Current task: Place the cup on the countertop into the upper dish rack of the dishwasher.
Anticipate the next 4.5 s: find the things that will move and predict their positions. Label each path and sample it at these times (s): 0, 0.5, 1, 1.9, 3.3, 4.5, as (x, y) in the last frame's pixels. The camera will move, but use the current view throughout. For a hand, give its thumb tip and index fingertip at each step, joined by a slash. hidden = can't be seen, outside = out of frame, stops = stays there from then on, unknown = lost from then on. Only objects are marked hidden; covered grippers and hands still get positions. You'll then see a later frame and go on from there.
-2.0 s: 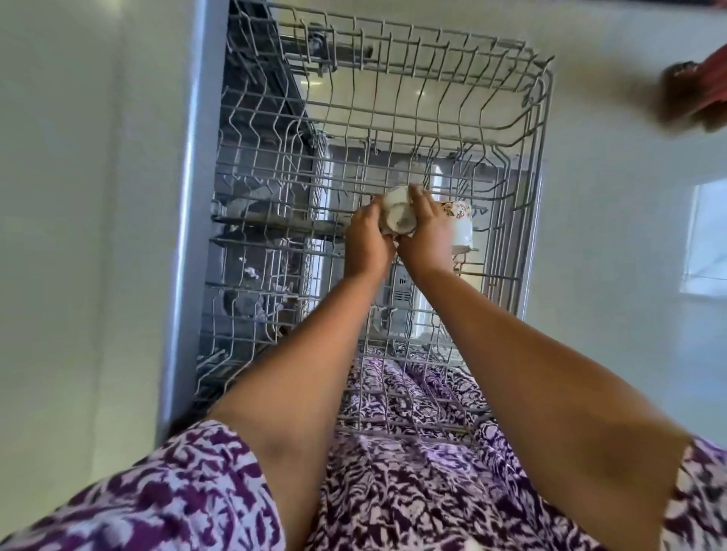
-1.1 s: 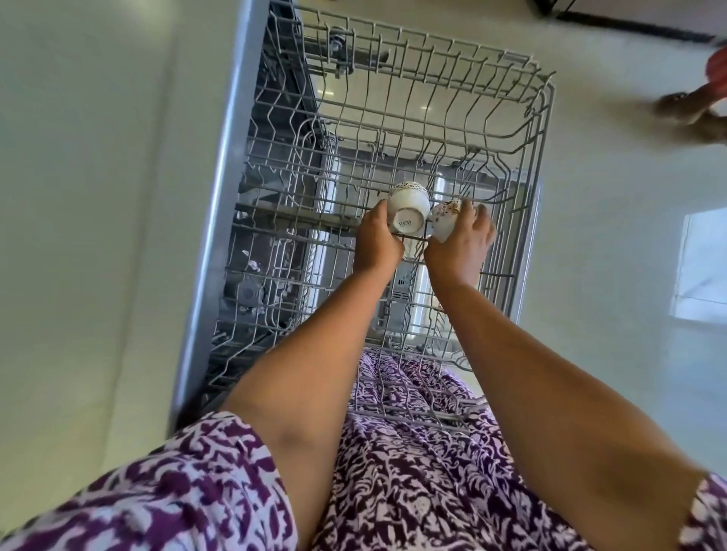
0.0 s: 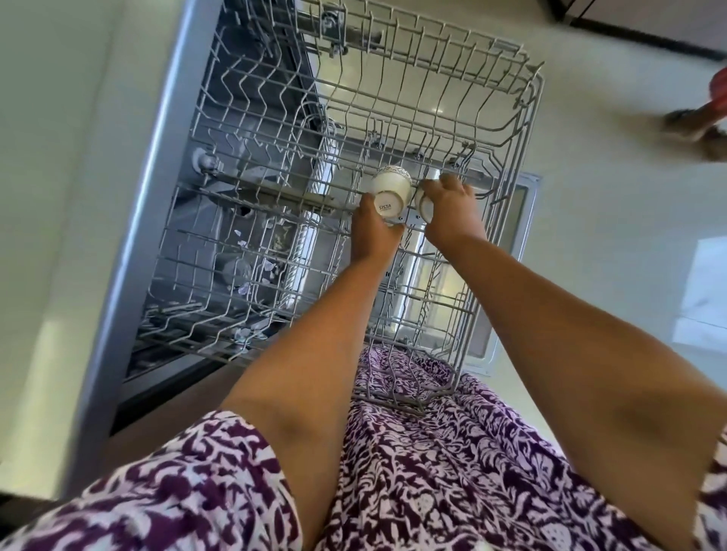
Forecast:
small white teacup with patterned rim: (390, 191) (389, 192) (388, 192) (343, 174) (346, 165) (353, 148)
small white teacup with patterned rim: (432, 204) (431, 200) (420, 216) (386, 200) stops
left hand: (405, 228)/(373, 202) (396, 223)/(364, 197) (394, 228)/(363, 200) (338, 185)/(339, 187) (329, 170)/(330, 180) (334, 166)/(329, 150)
right hand: (444, 220)/(426, 174) (437, 230)/(427, 170) (417, 221)/(421, 187) (353, 161)/(358, 153) (360, 167)/(361, 152) (364, 142)/(375, 144)

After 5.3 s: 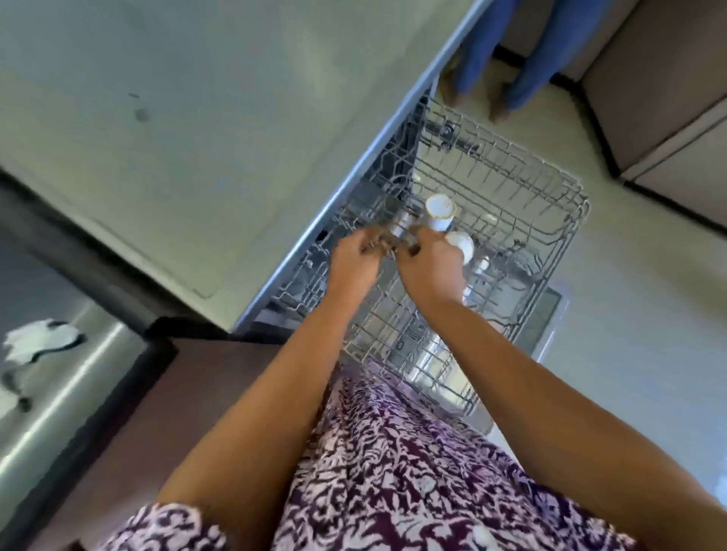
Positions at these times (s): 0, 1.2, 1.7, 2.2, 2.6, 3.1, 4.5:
small steel measuring cup with wire handle: hidden outside outside outside outside outside (410, 300)
left hand: (381, 245)/(387, 234) outside outside outside outside outside (424, 327)/(397, 267)
right hand: (402, 244)/(410, 230) outside outside outside outside outside (469, 380)/(455, 371)

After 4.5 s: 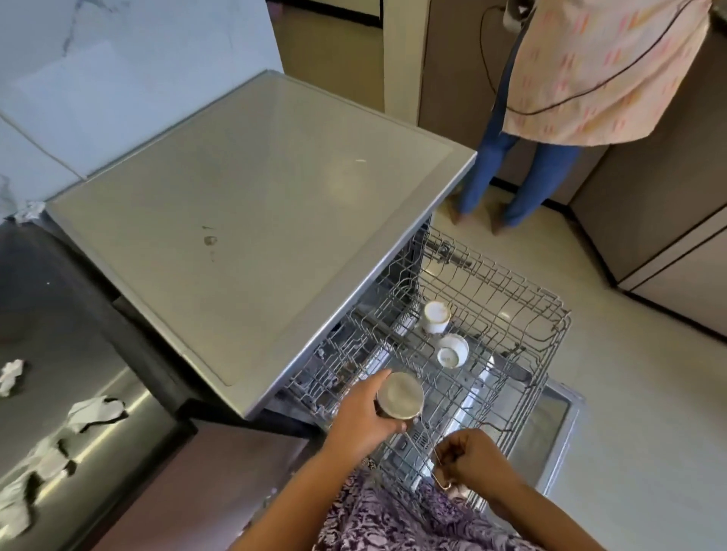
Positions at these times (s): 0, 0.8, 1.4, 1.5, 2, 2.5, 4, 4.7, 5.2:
small steel measuring cup with wire handle: (400, 398) (367, 393) (342, 375) (343, 375) (345, 369) hidden hidden hidden hidden
left hand: (410, 425)/(389, 367) (385, 409)/(362, 385) (354, 382)/(339, 369) (355, 382)/(339, 369) (360, 382)/(342, 360) (367, 385)/(357, 364) outside outside outside
right hand: (454, 483)/(440, 473) (412, 454)/(406, 437) (377, 412)/(375, 402) (376, 412)/(375, 403) (399, 412)/(397, 404) (384, 397)/(381, 395) outside outside outside

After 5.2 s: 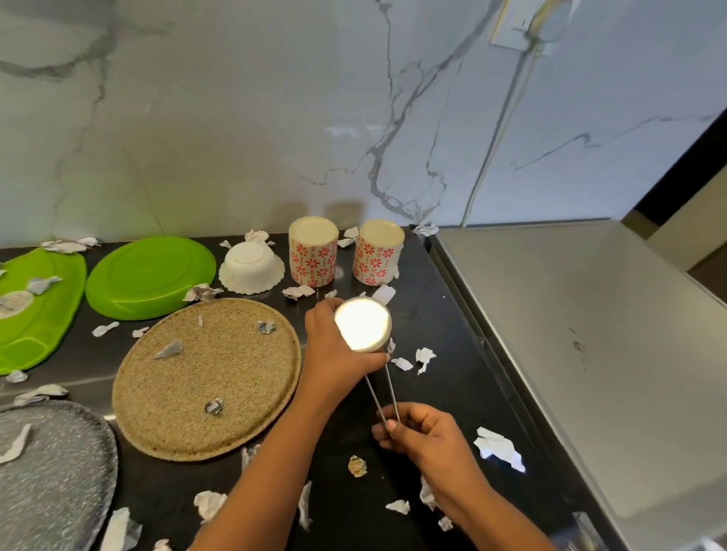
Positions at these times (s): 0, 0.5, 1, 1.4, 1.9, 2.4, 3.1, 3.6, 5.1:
larger steel measuring cup with wire handle: (362, 326) (516, 381) outside outside outside outside outside stops
left hand: (387, 356)/(345, 301) (525, 387)/(503, 350) outside outside outside outside outside (704, 519)/(696, 500) (322, 264)/(284, 237)
right hand: (389, 426)/(378, 416) (540, 514)/(532, 495) outside outside outside outside outside outside (337, 270)/(338, 241)

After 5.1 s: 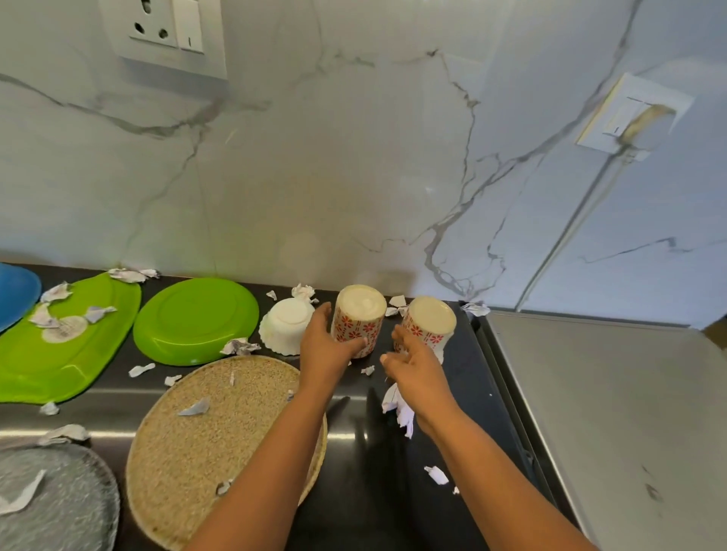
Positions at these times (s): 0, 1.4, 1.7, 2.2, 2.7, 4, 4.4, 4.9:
cream mug with red flowers: (358, 319) (581, 480) outside outside outside outside outside outside
left hand: (366, 341)/(332, 303) (563, 506)/(544, 425) outside outside outside outside outside outside
right hand: (382, 354)/(387, 320) (566, 486)/(591, 440) outside outside outside outside outside outside

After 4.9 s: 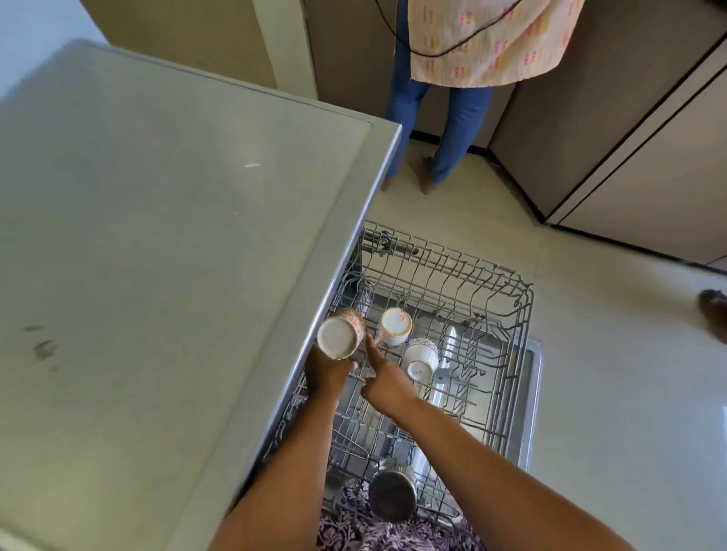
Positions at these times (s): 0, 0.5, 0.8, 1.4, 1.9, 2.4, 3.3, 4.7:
left hand: (357, 368)/(324, 342) (344, 457)/(338, 434) outside outside outside outside outside outside
right hand: (375, 387)/(369, 329) (395, 489)/(387, 454) outside/(319, 536) outside outside outside outside outside

